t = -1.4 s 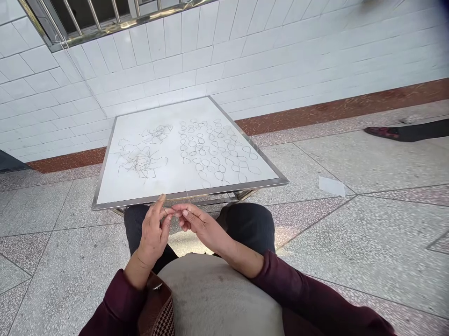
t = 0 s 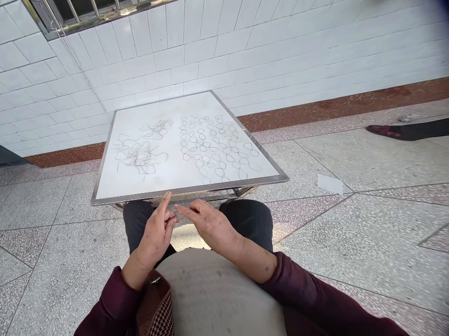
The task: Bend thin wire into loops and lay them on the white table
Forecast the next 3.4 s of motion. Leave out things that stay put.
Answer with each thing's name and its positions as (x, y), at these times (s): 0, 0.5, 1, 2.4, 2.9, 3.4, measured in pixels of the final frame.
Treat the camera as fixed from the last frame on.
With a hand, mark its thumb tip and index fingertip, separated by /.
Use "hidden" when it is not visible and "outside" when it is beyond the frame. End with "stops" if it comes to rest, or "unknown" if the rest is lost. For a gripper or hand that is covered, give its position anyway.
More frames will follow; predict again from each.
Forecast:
left hand: (174, 219)/(167, 193) (172, 216)/(168, 194) (172, 213)/(167, 193) (176, 215)/(174, 197) (175, 211)/(174, 210) (180, 219)/(168, 197)
right hand: (191, 214)/(174, 208) (186, 215)/(174, 208) (186, 209)/(178, 214) (180, 207)/(172, 205) stops

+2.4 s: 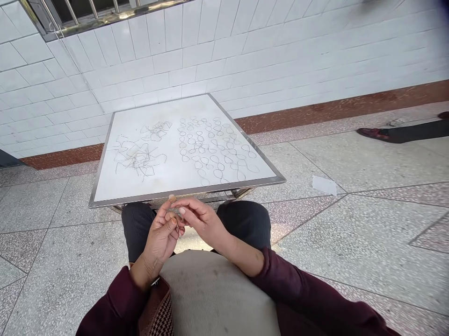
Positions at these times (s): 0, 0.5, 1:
left hand: (176, 217)/(174, 199) (175, 213)/(174, 212) (180, 221)/(168, 199)

